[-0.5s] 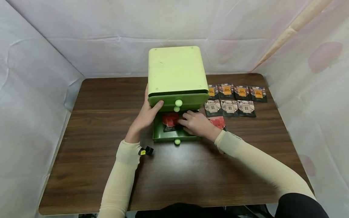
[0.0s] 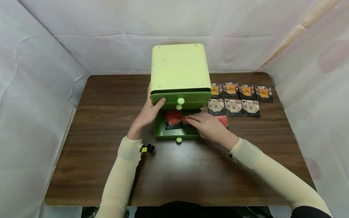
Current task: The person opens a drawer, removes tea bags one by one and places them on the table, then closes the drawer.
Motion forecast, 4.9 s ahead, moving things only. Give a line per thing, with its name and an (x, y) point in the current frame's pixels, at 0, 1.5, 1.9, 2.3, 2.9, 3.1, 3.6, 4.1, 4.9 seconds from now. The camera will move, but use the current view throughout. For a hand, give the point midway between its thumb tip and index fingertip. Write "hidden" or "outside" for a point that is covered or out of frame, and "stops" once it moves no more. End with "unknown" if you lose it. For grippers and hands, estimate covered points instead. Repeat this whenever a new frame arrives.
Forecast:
red and black tea bag: (186, 121) (234, 121) (236, 124) (236, 123) (234, 121) stops
right hand: (190, 123) (233, 125) (231, 129) (231, 129) (221, 127) (204, 125) (173, 122) (170, 117) (179, 120)

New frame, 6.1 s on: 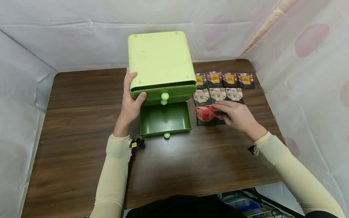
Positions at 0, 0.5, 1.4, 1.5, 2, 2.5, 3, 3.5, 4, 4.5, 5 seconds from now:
red and black tea bag: (215, 111) (236, 108) (237, 111) (237, 112) (237, 113) (237, 113) (236, 111) (240, 113) stops
right hand: (218, 109) (241, 108) (240, 111) (239, 112) (235, 115) (234, 116) (235, 112) (204, 123) (173, 143) (170, 141) (168, 131)

